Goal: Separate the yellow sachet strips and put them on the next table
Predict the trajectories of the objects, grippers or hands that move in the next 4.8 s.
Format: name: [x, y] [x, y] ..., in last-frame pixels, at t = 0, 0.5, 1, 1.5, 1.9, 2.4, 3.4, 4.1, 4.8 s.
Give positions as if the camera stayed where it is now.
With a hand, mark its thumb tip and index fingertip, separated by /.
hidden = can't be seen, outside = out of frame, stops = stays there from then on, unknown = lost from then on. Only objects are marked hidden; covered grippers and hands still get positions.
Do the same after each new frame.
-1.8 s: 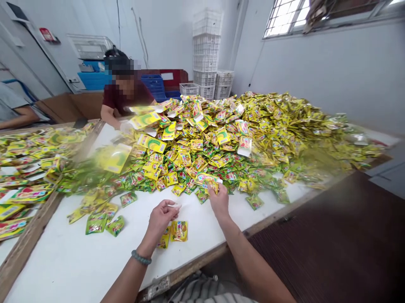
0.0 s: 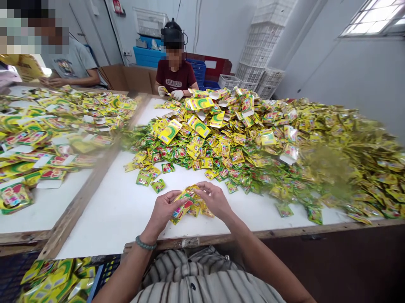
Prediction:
yellow and green carton: [183, 205] [180, 210] [173, 213] [177, 206] [174, 216] hidden hidden hidden hidden
small yellow sachet: [194, 209] [194, 209] hidden hidden hidden [190, 206] [184, 199] [186, 195] [192, 183]
small green sachet: [158, 185] [158, 185] [158, 185] [158, 185] [158, 185] [158, 185] [176, 199] [178, 194] [184, 183]
left hand: [188, 199]/[186, 194] [186, 201]/[186, 196] [179, 203]/[179, 198] [184, 212]/[182, 199] [183, 213]/[181, 207] unknown
right hand: [194, 189]/[193, 190] [189, 192]/[189, 195] [181, 203]/[182, 198] [182, 204]/[183, 202] [180, 208]/[181, 216] [190, 207]/[193, 201] [187, 192]/[187, 193] [190, 190]/[192, 191] [188, 183]/[187, 184]

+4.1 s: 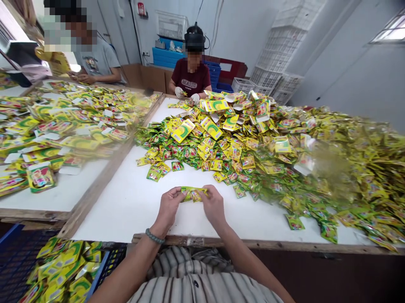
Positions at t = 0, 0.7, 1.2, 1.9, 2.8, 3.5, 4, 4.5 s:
small yellow sachet: [196, 194] [202, 183] [210, 179] [219, 174] [218, 177] hidden hidden hidden
small green sachet: [187, 193] [194, 182] [202, 178] hidden hidden hidden hidden hidden
yellow and green carton: [183, 130] [183, 130] [184, 127] [200, 185] [202, 189] [200, 187] [197, 191] hidden
small green sachet: [154, 174] [154, 174] [154, 174] [154, 174] [154, 174] [154, 174] [154, 174] [168, 180]
left hand: [191, 191]/[188, 191] [198, 183]/[193, 183] [188, 137]/[184, 126] [201, 186]/[199, 181] [204, 188]/[202, 184] [202, 187]/[200, 183] [201, 185]/[198, 184] unknown
right hand: [200, 190]/[201, 191] [197, 182]/[196, 184] [205, 179]/[204, 177] [212, 174]/[213, 176] [211, 180]/[211, 180] [207, 179]/[207, 178] [203, 185]/[201, 179] [210, 205]/[212, 200]

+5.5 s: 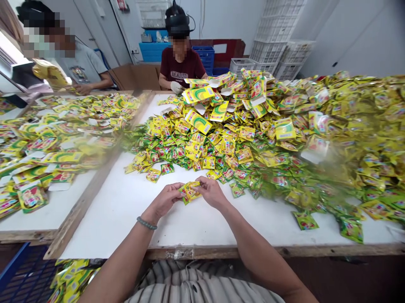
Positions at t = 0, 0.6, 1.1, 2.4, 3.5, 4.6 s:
small yellow sachet: [191, 191] [202, 178] [205, 175] [194, 184] [195, 192] [192, 204]
yellow and green carton: hidden hidden [210, 96] [184, 204] [177, 217] [177, 227]
left hand: [188, 194]/[191, 189] [197, 150]/[188, 145] [212, 105]/[207, 85] [175, 202]/[167, 183] [183, 207]/[182, 202] [183, 218]/[185, 210]
right hand: [193, 187]/[194, 188] [200, 178]/[201, 180] [200, 176]/[200, 175] [191, 185]/[190, 182] [189, 197]/[186, 194] [188, 206]/[192, 206]

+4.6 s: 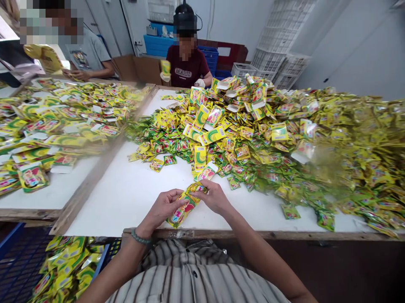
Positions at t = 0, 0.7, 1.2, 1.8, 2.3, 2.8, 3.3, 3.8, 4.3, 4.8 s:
yellow and green carton: [207, 173] [207, 173] [207, 173] [189, 188] [182, 201] [187, 202] [186, 202] [186, 204] [185, 201] [188, 202]
small yellow sachet: hidden hidden hidden hidden [207, 174] [209, 191] [201, 189] [201, 194] hidden hidden
left hand: [188, 201]/[189, 196] [188, 198]/[192, 196] [191, 209]/[190, 204] [172, 180]/[160, 167] [181, 201]/[180, 194] [190, 197]/[188, 193] [189, 197]/[189, 191] stops
right hand: [192, 192]/[195, 193] [190, 198]/[189, 199] [185, 198]/[185, 200] [193, 188]/[195, 173] [209, 177]/[203, 176] [210, 186]/[212, 183] [205, 189]/[210, 190] [224, 191]/[220, 182] [210, 185]/[209, 182] [200, 189]/[197, 188]

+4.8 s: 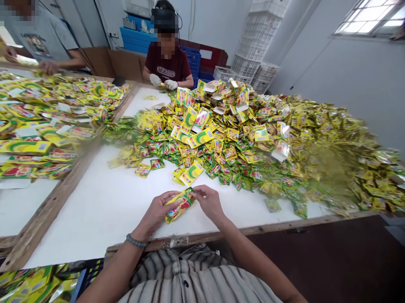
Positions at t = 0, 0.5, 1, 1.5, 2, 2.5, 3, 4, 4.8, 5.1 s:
yellow and green carton: [192, 173] [192, 173] [186, 176] [192, 176] [178, 188] [172, 189] [169, 190] [179, 197] [175, 191] [174, 194]
small yellow sachet: hidden hidden hidden hidden [218, 161] [200, 182] [198, 189] [194, 189] hidden hidden
small green sachet: hidden hidden hidden hidden hidden hidden hidden hidden [208, 173] [195, 183]
right hand: [190, 193]/[188, 192] [176, 196]/[177, 194] [197, 180]/[186, 166] [195, 186]/[196, 176] [208, 166]/[211, 159] [200, 182]/[200, 176] [196, 189]/[196, 183] [191, 189]/[194, 185] [210, 177]/[206, 177] [198, 184]/[202, 188]

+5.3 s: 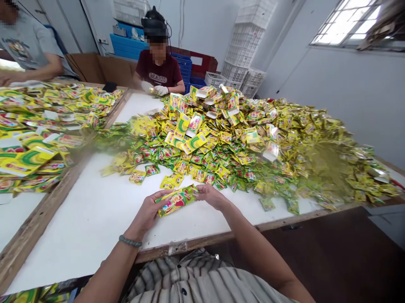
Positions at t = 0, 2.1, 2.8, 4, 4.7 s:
yellow and green carton: hidden [188, 162] [183, 174] [170, 185] [172, 203]
small green sachet: hidden [210, 180] [203, 207] stops
small yellow-green sachet: hidden hidden [207, 185] hidden [188, 189]
left hand: [173, 198]/[173, 191] [122, 168]/[117, 168] [178, 171]/[173, 166] [172, 188]/[168, 182] [169, 200]/[167, 197]
right hand: [191, 195]/[198, 198] [209, 174]/[209, 164] [203, 186]/[205, 181] unknown

